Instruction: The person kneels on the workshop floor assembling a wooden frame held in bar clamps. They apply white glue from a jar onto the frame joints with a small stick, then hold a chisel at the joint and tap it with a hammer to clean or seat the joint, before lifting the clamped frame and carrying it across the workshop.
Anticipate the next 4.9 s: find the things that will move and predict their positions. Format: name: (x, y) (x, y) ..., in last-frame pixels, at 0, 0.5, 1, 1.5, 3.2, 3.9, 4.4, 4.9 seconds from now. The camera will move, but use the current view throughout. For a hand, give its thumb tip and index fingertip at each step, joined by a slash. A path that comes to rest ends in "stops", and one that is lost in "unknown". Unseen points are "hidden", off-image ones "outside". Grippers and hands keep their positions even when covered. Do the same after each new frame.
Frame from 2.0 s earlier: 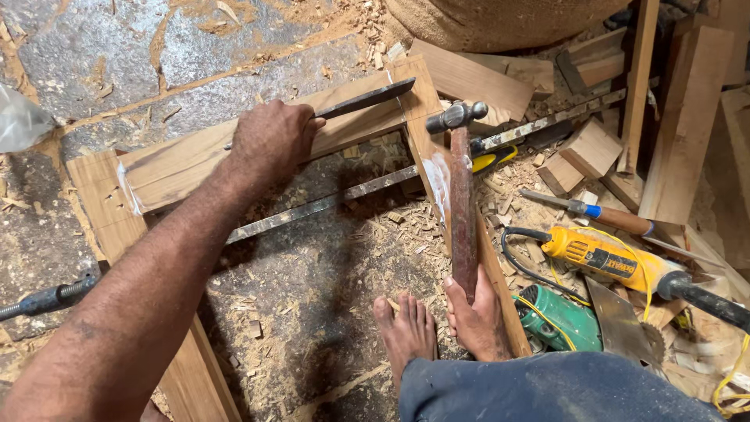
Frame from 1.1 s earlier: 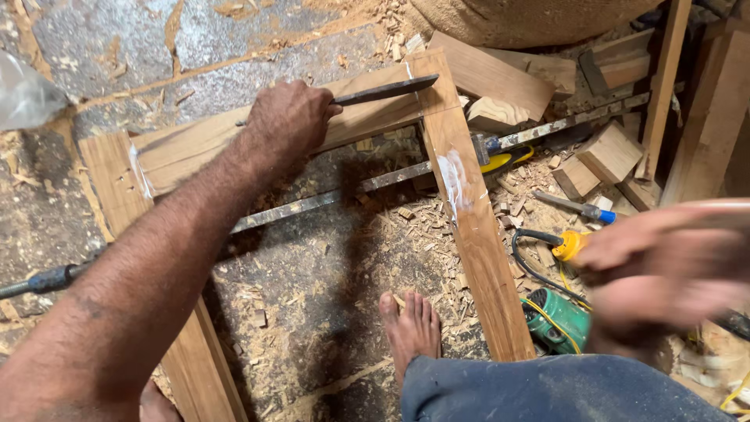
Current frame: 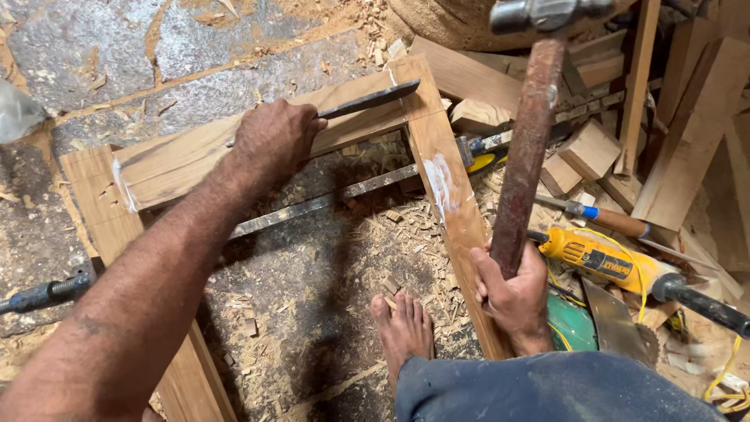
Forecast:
ball-peen hammer with wooden handle: (530, 138) (704, 223) (510, 154) (317, 110) hidden hidden hidden hidden
flat dark metal chisel: (335, 111) (337, 109) (319, 95) (91, 96) hidden hidden hidden hidden
rectangular wooden frame: (281, 143) (281, 143) (281, 143) (281, 143) (286, 139) (398, 420) hidden hidden
left hand: (328, 124)/(301, 137) (315, 125)/(294, 130) (300, 113)/(280, 131) (92, 108)/(76, 122) unknown
right hand: (476, 255)/(487, 252) (678, 247)/(666, 243) (459, 261)/(467, 265) (316, 152)/(321, 156) (178, 374)/(220, 386) (170, 363)/(200, 384) unknown

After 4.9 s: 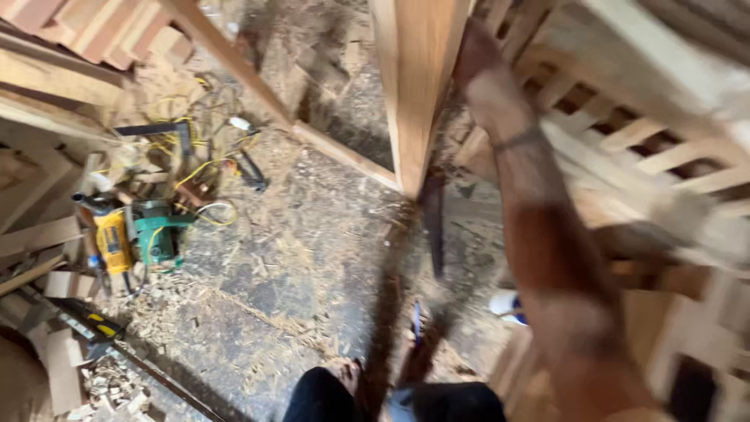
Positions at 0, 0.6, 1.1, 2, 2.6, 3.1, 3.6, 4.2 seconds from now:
rectangular wooden frame: (416, 70) outside hidden outside outside hidden hidden hidden

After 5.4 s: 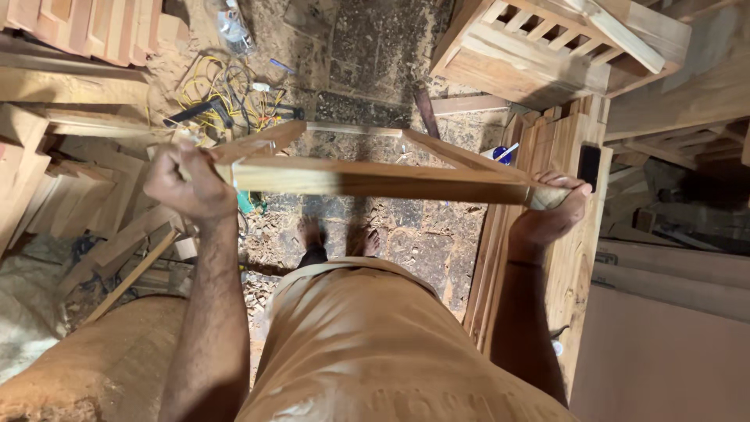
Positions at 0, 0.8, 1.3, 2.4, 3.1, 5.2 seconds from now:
rectangular wooden frame: (377, 181) (371, 178) (367, 177) (367, 169) (365, 168) outside
left hand: (185, 141)/(201, 170) (173, 131)/(193, 152) (172, 131)/(189, 154) (164, 121)/(181, 133) (163, 118)/(182, 133) unknown
right hand: (588, 193)/(558, 188) (579, 197)/(546, 188) (579, 201)/(541, 191) (585, 191)/(547, 179) (586, 191)/(546, 178) outside

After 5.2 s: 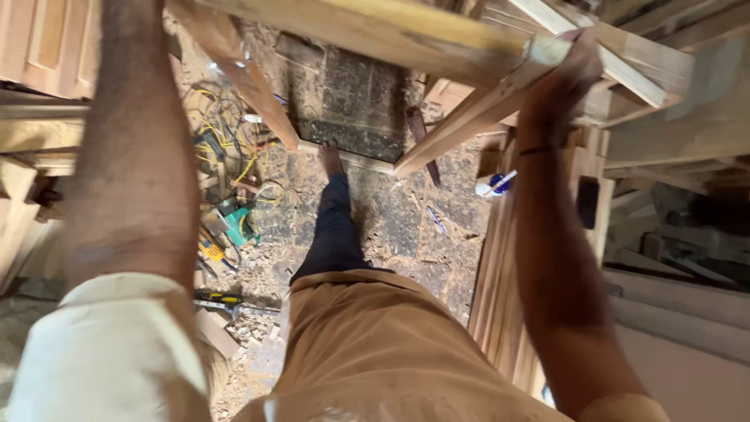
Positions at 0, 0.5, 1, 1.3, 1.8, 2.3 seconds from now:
rectangular wooden frame: (369, 29) (356, 45) (341, 62) (324, 172) (322, 254) (324, 251)

